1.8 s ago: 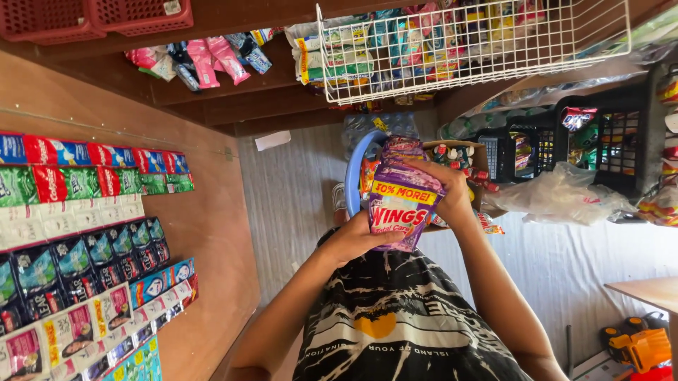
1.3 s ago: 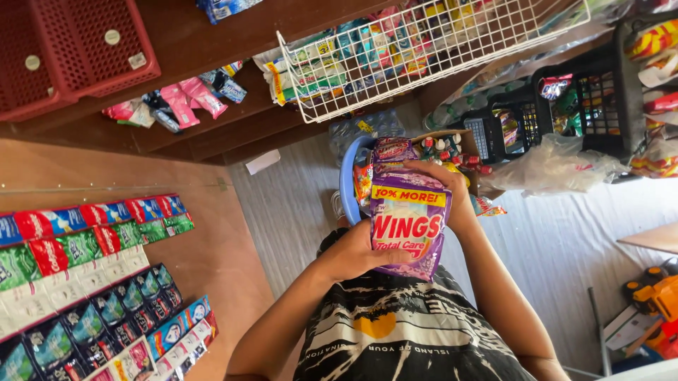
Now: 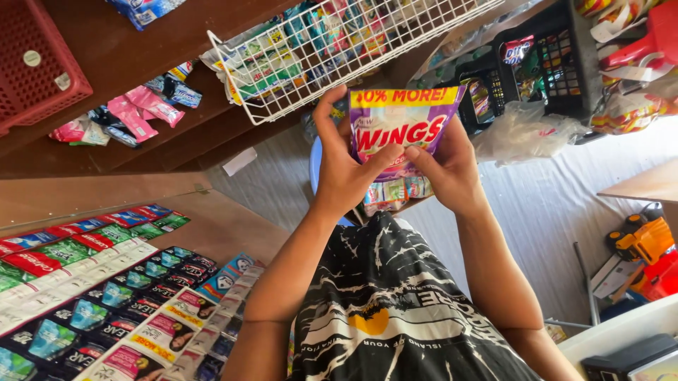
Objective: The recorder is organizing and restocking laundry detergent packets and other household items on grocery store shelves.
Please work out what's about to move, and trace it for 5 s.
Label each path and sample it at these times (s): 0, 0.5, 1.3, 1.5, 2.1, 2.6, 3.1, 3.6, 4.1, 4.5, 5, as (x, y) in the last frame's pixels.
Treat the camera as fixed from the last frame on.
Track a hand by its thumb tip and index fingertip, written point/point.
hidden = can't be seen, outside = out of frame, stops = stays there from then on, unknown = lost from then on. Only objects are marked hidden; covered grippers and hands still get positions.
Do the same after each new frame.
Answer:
purple Wings detergent sachet strip: (403, 132) (466, 135) (405, 132) (415, 144) (370, 146) (328, 151) (338, 147) (339, 179) (346, 193) (349, 201) (356, 175)
left hand: (397, 145)/(351, 90) (470, 170)/(460, 130) (376, 105)/(383, 101) (394, 121)/(408, 118) (337, 121)/(342, 113) (307, 147)/(315, 131) (324, 169)/(326, 146) (321, 176)/(330, 170) (328, 186)/(342, 183) (335, 191)/(347, 187) (326, 196)/(325, 163)
right hand: (409, 151)/(422, 110) (471, 152)/(491, 105) (447, 183)/(439, 171) (440, 177)/(432, 166) (414, 182)/(408, 166) (389, 217)/(377, 190) (375, 177)/(369, 168) (363, 170)/(361, 156) (358, 174)/(360, 159) (358, 178)/(357, 155) (392, 130)/(399, 110)

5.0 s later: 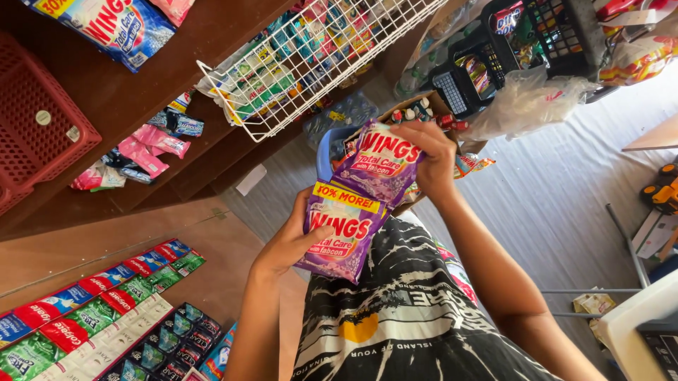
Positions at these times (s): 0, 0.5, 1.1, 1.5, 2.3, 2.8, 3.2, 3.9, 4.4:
purple Wings detergent sachet strip: (358, 201) (364, 199) (369, 202) (330, 201) (317, 192) (305, 201) (325, 220) (313, 206) (363, 194)
left hand: (331, 227)/(326, 191) (338, 222)/(333, 189) (345, 246)/(345, 208) (320, 205)/(325, 189) (307, 198)/(298, 181) (250, 188)/(253, 178) (283, 203)/(296, 192) (258, 204)/(273, 188) (349, 200)/(324, 161)
right hand: (389, 150)/(392, 130) (381, 156)/(387, 131) (387, 155)/(395, 133) (367, 200)/(362, 187) (355, 237)/(354, 203) (369, 227)/(370, 209) (348, 241)/(334, 202) (360, 216)/(349, 176) (392, 157)/(385, 141)

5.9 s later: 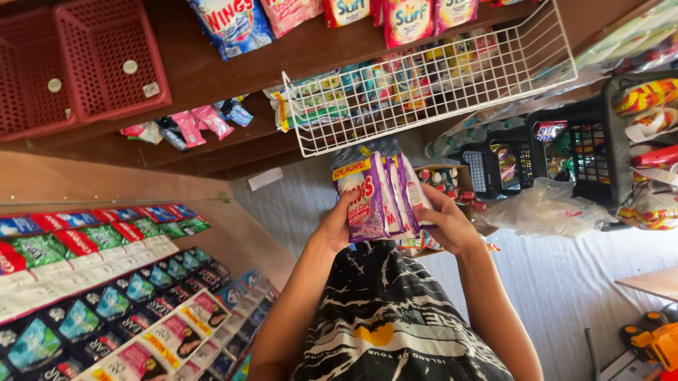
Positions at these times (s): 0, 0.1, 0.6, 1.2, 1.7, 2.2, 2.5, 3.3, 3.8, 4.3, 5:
purple Wings detergent sachet strip: (378, 197) (379, 193) (370, 180) (379, 186) (402, 190) (461, 191) (450, 199) (362, 179) (332, 170) (327, 180) (333, 174)
red perforated plastic basket: (114, 58) (114, 58) (114, 58) (114, 58) (114, 58) (114, 58) (114, 58) (134, 66) (118, 63) (103, 56) (103, 56)
left hand: (359, 189)/(377, 186) (359, 187)/(377, 185) (347, 175)/(378, 169) (380, 190)/(355, 160) (401, 197)/(387, 173) (345, 190)/(327, 165) (234, 162)/(219, 157) (160, 122)/(138, 118) (176, 96)/(131, 64) outside (218, 11)/outside
right hand: (413, 214)/(404, 188) (413, 213)/(406, 183) (403, 200)/(413, 164) (401, 221)/(415, 172) (409, 233)/(431, 190) (464, 240)/(446, 196) (460, 248)/(438, 206) (374, 221)/(370, 183) (340, 205)/(341, 176) (334, 215)/(336, 182) (342, 209)/(343, 179)

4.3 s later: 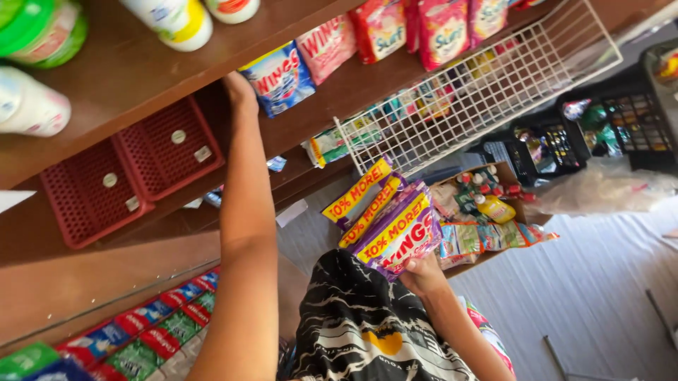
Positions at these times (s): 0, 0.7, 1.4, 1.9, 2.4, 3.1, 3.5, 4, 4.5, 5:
purple Wings detergent sachet strip: (390, 222) (392, 213) (370, 201) (284, 184) (280, 179) (265, 157) (229, 116) (225, 102) (220, 86) (214, 68)
left hand: (217, 54)/(224, 41) (240, 71)/(226, 53) (287, 121)/(222, 103) (275, 201)/(256, 162) (271, 188)/(228, 137) (262, 163)/(245, 137) (226, 108)/(213, 88) (217, 75)/(197, 51) (223, 71)/(206, 49) (214, 82)/(204, 68)
right hand: (410, 260)/(396, 221) (414, 251)/(400, 216) (391, 239)/(378, 204) (301, 215)/(304, 180) (300, 211)/(301, 175) (279, 187)/(278, 159) (278, 170)/(297, 134) (276, 196)/(270, 182) (312, 224)/(307, 211) (359, 234)/(353, 226)

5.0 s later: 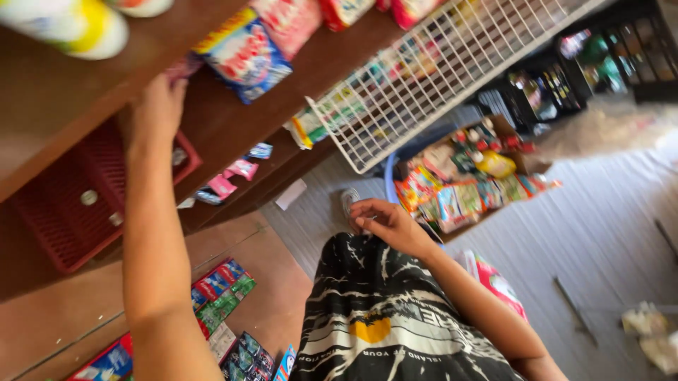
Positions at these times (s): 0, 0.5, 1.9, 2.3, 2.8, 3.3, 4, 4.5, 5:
purple Wings detergent sachet strip: (184, 68) (219, 73) stops
orange Wings Solve detergent sachet strip: (466, 198) (466, 198) (493, 204) (498, 205) (512, 228) (495, 227) (479, 233) (459, 233) (509, 240)
left hand: (187, 83)/(174, 70) (413, 181)/(407, 188) (463, 217)/(443, 192) (547, 227)/(502, 212) (501, 222)/(507, 210) (515, 239)/(508, 223) (500, 240)/(497, 223) (502, 257)/(485, 228) (447, 221)/(440, 200)
right hand: (359, 222)/(353, 214) (466, 224)/(453, 234) (532, 240)/(520, 232) (512, 258)/(510, 223) (536, 243)/(524, 241) (520, 246)/(517, 239) (514, 277)/(504, 260) (536, 247)/(528, 246) (620, 264)/(606, 263)

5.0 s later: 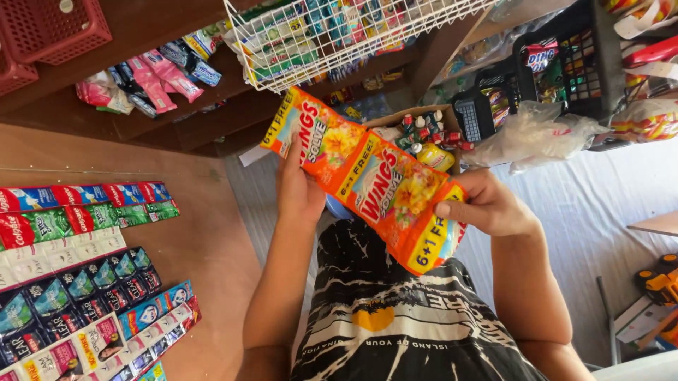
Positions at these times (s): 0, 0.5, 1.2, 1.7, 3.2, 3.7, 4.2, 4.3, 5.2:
orange Wings Solve detergent sachet strip: (366, 178) (356, 173) (373, 173) (398, 230) (369, 191) (370, 161) (363, 158) (361, 166) (345, 159)
left hand: (293, 133)/(300, 117) (293, 130)/(298, 113) (336, 144)/(357, 139) (389, 211)/(397, 202) (311, 206)/(301, 195) (339, 153)/(329, 137) (335, 150)/(332, 136) (333, 151)/(342, 143) (341, 156)/(336, 137)
right hand: (437, 205)/(430, 205) (417, 210)/(410, 203) (435, 202)/(427, 197) (419, 209)/(414, 198) (414, 204)/(417, 193) (392, 215)/(410, 210) (396, 193)/(395, 171) (390, 194)/(387, 192) (389, 216)/(386, 193)

